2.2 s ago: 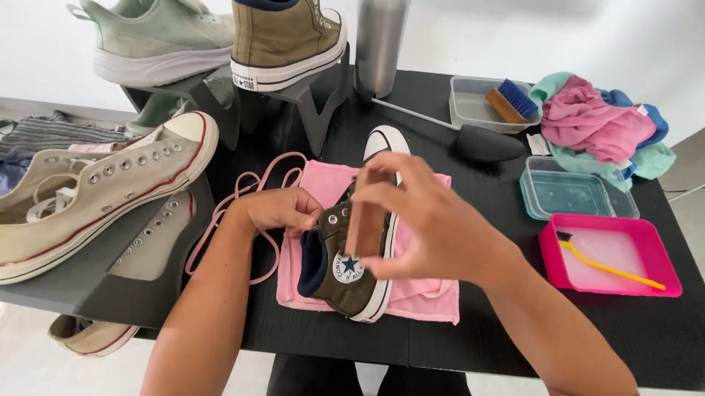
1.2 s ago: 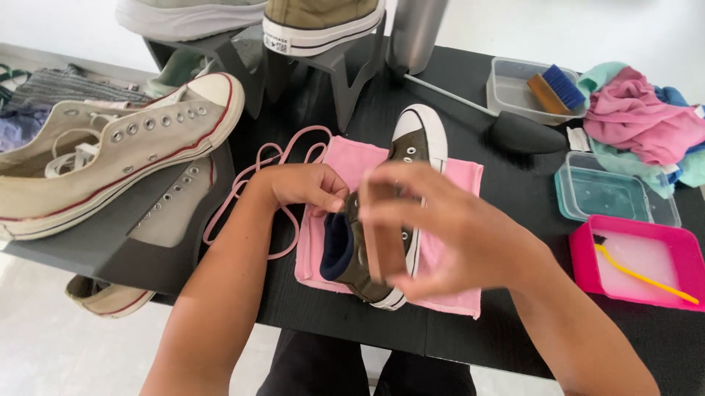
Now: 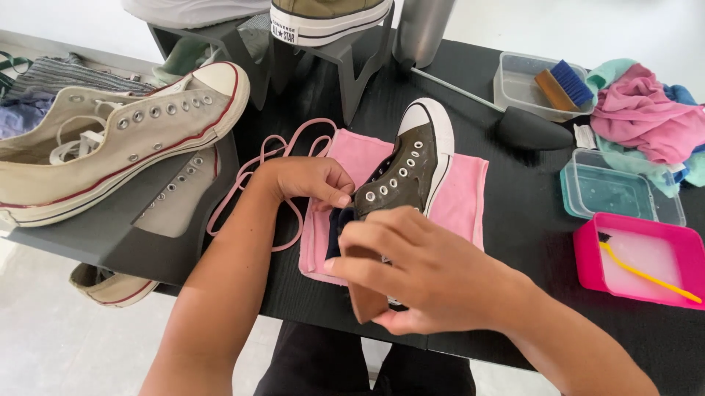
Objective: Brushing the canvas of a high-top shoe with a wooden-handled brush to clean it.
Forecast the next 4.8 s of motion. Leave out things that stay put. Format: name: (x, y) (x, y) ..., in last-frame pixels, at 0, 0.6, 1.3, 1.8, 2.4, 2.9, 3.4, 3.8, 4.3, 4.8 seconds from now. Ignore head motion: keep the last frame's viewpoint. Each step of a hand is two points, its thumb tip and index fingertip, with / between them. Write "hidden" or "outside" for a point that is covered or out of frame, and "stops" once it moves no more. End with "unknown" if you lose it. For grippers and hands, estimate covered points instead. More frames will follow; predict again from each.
wooden brush with dark bristles: (366, 277) (373, 278) (391, 256) (425, 187) (451, 129) (444, 194) (437, 188) (439, 225) (439, 189) (447, 184)
left hand: (349, 206)/(328, 205) (348, 208)/(329, 205) (346, 215)/(327, 207) (347, 215)/(326, 207) (346, 215)/(325, 209) (347, 216)/(326, 210) (354, 220)/(332, 217) (352, 198)/(333, 204) (357, 147)/(348, 163) (351, 168)/(350, 177)
right hand: (376, 312)/(335, 265) (392, 316)/(346, 252) (410, 300)/(372, 239) (439, 236)/(415, 181) (445, 178)/(443, 127) (462, 244)/(427, 187) (424, 233)/(434, 168) (425, 280)/(436, 197) (416, 225)/(464, 155) (422, 220)/(478, 152)

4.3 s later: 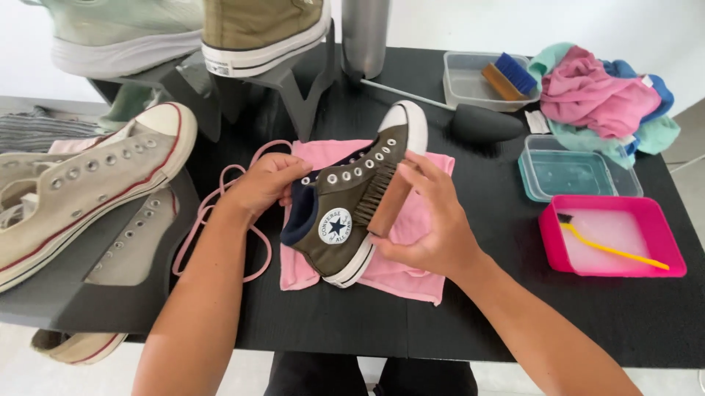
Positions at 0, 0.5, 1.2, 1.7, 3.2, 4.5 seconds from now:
wooden brush with dark bristles: (387, 199) (395, 193) (385, 215) (357, 255) (359, 238) (379, 213)
left hand: (312, 166)/(305, 183) (308, 188)/(308, 196) (308, 185)/(317, 194) (306, 187)/(314, 194) (311, 192)/(318, 199) (313, 190)/(323, 194)
right hand: (372, 237)/(403, 164) (377, 231)/(417, 159) (363, 257)/(394, 188) (332, 295)/(353, 239) (336, 283)/(364, 221) (359, 256)/(387, 192)

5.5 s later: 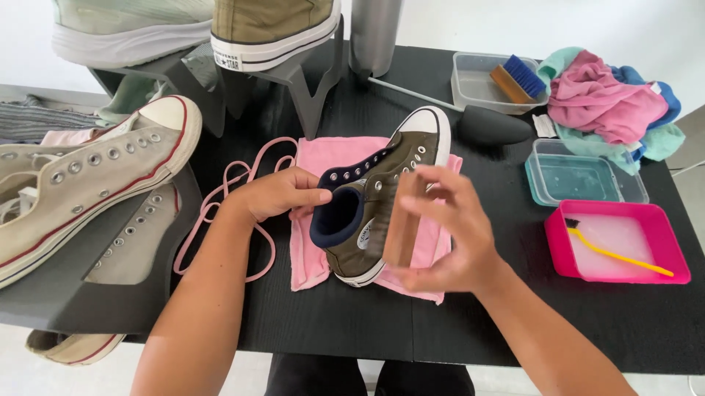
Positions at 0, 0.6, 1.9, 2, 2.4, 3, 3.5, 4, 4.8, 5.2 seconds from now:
wooden brush with dark bristles: (401, 220) (435, 172) (400, 214) (405, 201) (393, 233) (390, 227) (385, 236) (389, 224) (390, 222) (394, 214)
left hand: (330, 199)/(321, 212) (332, 199)/(307, 215) (332, 209)/(308, 217) (331, 210)/(307, 218) (330, 209)/(309, 217) stops
right hand: (382, 271)/(404, 198) (419, 200)/(441, 148) (390, 262)/(401, 195) (388, 249)/(404, 182) (375, 286)/(382, 214) (372, 275)/(389, 200) (368, 285)/(388, 205) (371, 275)/(385, 203) (375, 266)/(387, 197) (378, 265)/(395, 189)

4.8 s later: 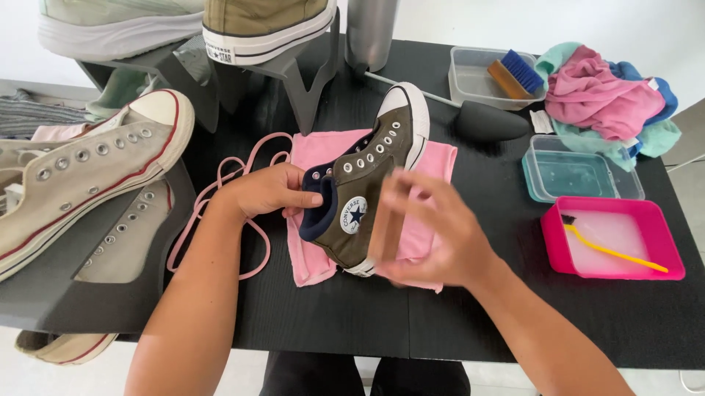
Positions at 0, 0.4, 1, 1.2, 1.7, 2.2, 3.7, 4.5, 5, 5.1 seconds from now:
olive green high-top sneaker: (365, 185) (365, 185) (364, 184) (364, 185) (373, 186) (383, 188) (378, 187) (371, 187) (375, 187) (377, 186)
wooden brush with dark bristles: (387, 220) (390, 211) (371, 235) (382, 208) (394, 215) (402, 226) (431, 159) (424, 171) (395, 227) (401, 216)
left hand: (324, 205)/(308, 211) (327, 206)/(309, 213) (325, 205)/(309, 210) (324, 204)/(308, 211) (338, 203)/(320, 211) (350, 202)/(314, 201) (339, 204)/(322, 214) (329, 203)/(312, 214) (334, 203)/(319, 213) (335, 204)/(321, 214)
right hand: (371, 265)/(383, 195) (374, 263)/(391, 187) (363, 288)/(372, 219) (368, 250)/(388, 190) (378, 265)/(396, 195) (384, 282)/(397, 214) (407, 185)/(445, 139) (400, 202)/(420, 157) (371, 256)/(396, 215) (367, 253)/(405, 209)

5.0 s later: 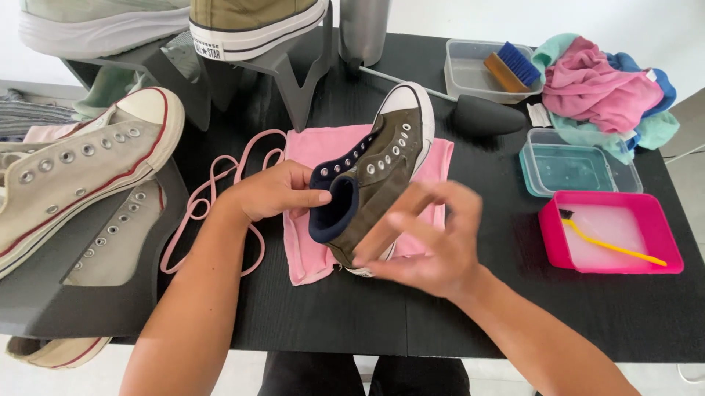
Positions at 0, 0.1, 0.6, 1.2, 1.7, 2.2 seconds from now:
wooden brush with dark bristles: (391, 224) (397, 214) (402, 211) (406, 193) (397, 194) (393, 202)
right hand: (367, 254)/(392, 213) (363, 252)/(400, 206) (371, 241)/(411, 214) (381, 227)/(401, 176) (376, 234)/(413, 166) (374, 247)/(398, 176)

